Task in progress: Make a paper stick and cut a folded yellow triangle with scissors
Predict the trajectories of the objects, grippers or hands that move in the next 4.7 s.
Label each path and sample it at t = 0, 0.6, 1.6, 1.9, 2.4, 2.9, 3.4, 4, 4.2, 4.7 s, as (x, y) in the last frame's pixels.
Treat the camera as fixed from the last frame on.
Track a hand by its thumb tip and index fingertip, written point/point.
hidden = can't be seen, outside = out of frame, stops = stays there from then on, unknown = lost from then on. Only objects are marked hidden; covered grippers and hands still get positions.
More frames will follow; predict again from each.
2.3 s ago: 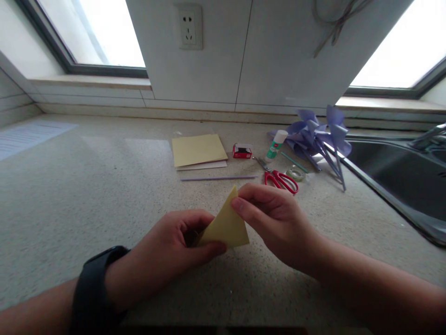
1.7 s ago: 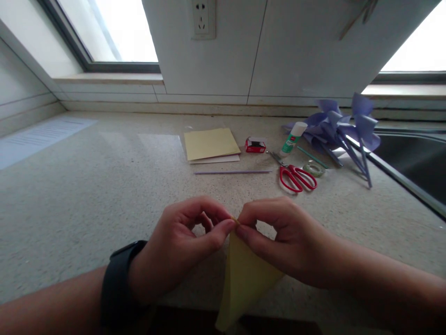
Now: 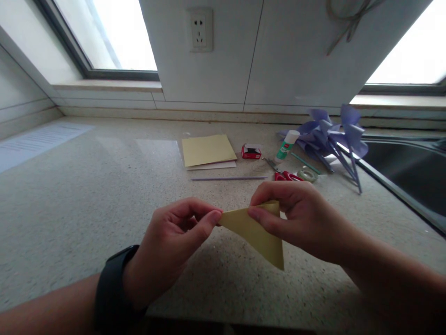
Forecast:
folded yellow paper triangle: (261, 234) (255, 224) (245, 209) (239, 202) (234, 195) (229, 190) (235, 206) (243, 237) stops
left hand: (222, 213)/(219, 220) (225, 230)/(233, 234) (220, 216)/(221, 226) (216, 209)/(215, 219) (211, 203)/(211, 208) (210, 198)/(209, 199) (213, 207)/(211, 196) (230, 251)/(242, 225) (232, 252)/(243, 225) (233, 265)/(242, 223)
right hand: (249, 213)/(253, 221) (248, 210)/(249, 209) (249, 200)/(259, 220) (246, 193)/(252, 213) (248, 189)/(250, 205) (249, 190)/(253, 201) (258, 199)/(270, 212) (262, 222)/(279, 235) (261, 224)/(279, 234) (249, 235)/(244, 210)

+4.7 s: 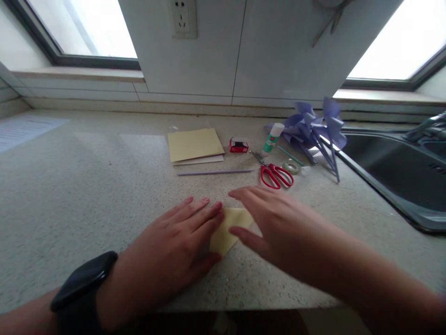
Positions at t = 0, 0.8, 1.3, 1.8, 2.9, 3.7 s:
folded yellow paper triangle: (226, 228) (243, 229) (234, 254) (237, 249) (234, 237) (233, 241)
left hand: (218, 256)/(228, 215) (220, 265)/(225, 226) (224, 281)/(233, 245) (224, 280)/(231, 243) (224, 303)/(240, 264) unknown
right hand: (233, 226)/(229, 203) (231, 264)/(238, 211) (218, 309)/(225, 224) (253, 280)/(259, 222) (255, 263)/(239, 240) (271, 287)/(253, 252)

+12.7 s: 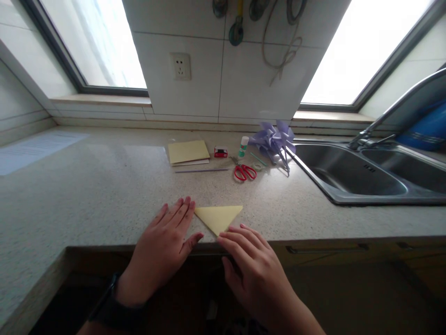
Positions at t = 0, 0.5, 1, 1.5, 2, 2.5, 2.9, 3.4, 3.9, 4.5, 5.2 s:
folded yellow paper triangle: (218, 217) (220, 217) (216, 223) (224, 231) (224, 220) (210, 210) (205, 205) (205, 202) (191, 186) (189, 177) (187, 181)
red-handled scissors: (242, 170) (242, 170) (242, 170) (242, 170) (242, 170) (242, 170) (242, 170) (241, 169) (250, 167) (244, 156) (242, 187)
left hand: (201, 236)/(194, 205) (199, 230)/(198, 208) (201, 228)/(193, 225) (211, 209)/(219, 206) (214, 207)/(216, 205) (207, 217)/(217, 198) (204, 213)/(219, 197) (200, 210)/(214, 202) (190, 182)/(198, 183) (189, 182)/(196, 179) (187, 184)/(195, 187)
right hand: (228, 255)/(216, 238) (229, 239)/(236, 216) (232, 235)/(227, 236) (240, 225)/(236, 225) (244, 208)/(239, 204) (226, 212)/(224, 215) (243, 184)/(239, 182) (239, 173)/(251, 176) (246, 170)/(254, 175) (247, 158)/(242, 166) (249, 199)/(243, 196)

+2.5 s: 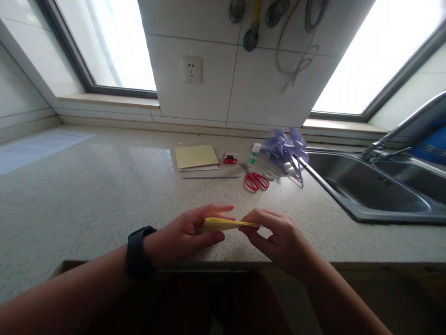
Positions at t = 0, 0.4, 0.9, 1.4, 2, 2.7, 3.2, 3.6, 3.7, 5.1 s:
folded yellow paper triangle: (226, 224) (221, 220) (222, 216) (204, 197) (201, 185) (200, 190) (201, 193) (202, 193) (202, 193) (197, 190)
red-handled scissors: (254, 179) (254, 179) (252, 177) (262, 175) (261, 164) (260, 199) (258, 198) stops
left hand: (225, 235)/(234, 211) (221, 229)/(237, 211) (217, 226)/(232, 216) (205, 193)/(210, 192) (201, 191)/(209, 188) (200, 193)/(208, 197) (199, 198)/(205, 203) (200, 197)/(205, 203) (200, 198)/(206, 203) (199, 195)/(203, 199)
right hand: (244, 228)/(242, 231) (262, 196)/(256, 193) (250, 181)/(262, 184) (259, 178)/(266, 184) (267, 168)/(259, 176) (270, 214)/(259, 208) (271, 210)/(255, 211) (270, 209)/(249, 212) (269, 209)/(252, 212) (265, 208)/(254, 211)

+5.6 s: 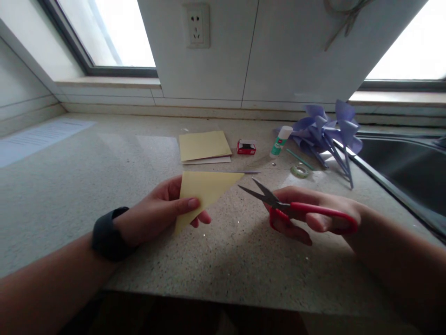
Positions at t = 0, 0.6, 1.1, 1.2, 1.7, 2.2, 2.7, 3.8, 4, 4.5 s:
folded yellow paper triangle: (201, 191) (199, 183) (199, 183) (199, 183) (198, 183) (199, 183) (201, 186) (208, 212) (210, 216) (212, 221)
red-handled scissors: (290, 210) (279, 174) (276, 178) (275, 178) (292, 181) (279, 211) (280, 208) (305, 220) (303, 221) (304, 223)
left hand: (199, 202)/(208, 191) (198, 192)/(202, 188) (200, 191)/(201, 189) (201, 192)/(201, 190) (200, 190)/(202, 187) (200, 191)/(202, 188) (201, 194)/(203, 191) (205, 223)/(207, 230) (207, 227)/(208, 232) (204, 230)/(223, 211)
right hand: (321, 229)/(290, 231) (272, 183)/(282, 171) (276, 184)/(283, 174) (274, 183)/(282, 175) (277, 193)/(285, 189) (295, 220)/(269, 228) (294, 212)/(277, 230) (346, 247)/(306, 238) (345, 252)/(303, 237) (348, 256)/(304, 237)

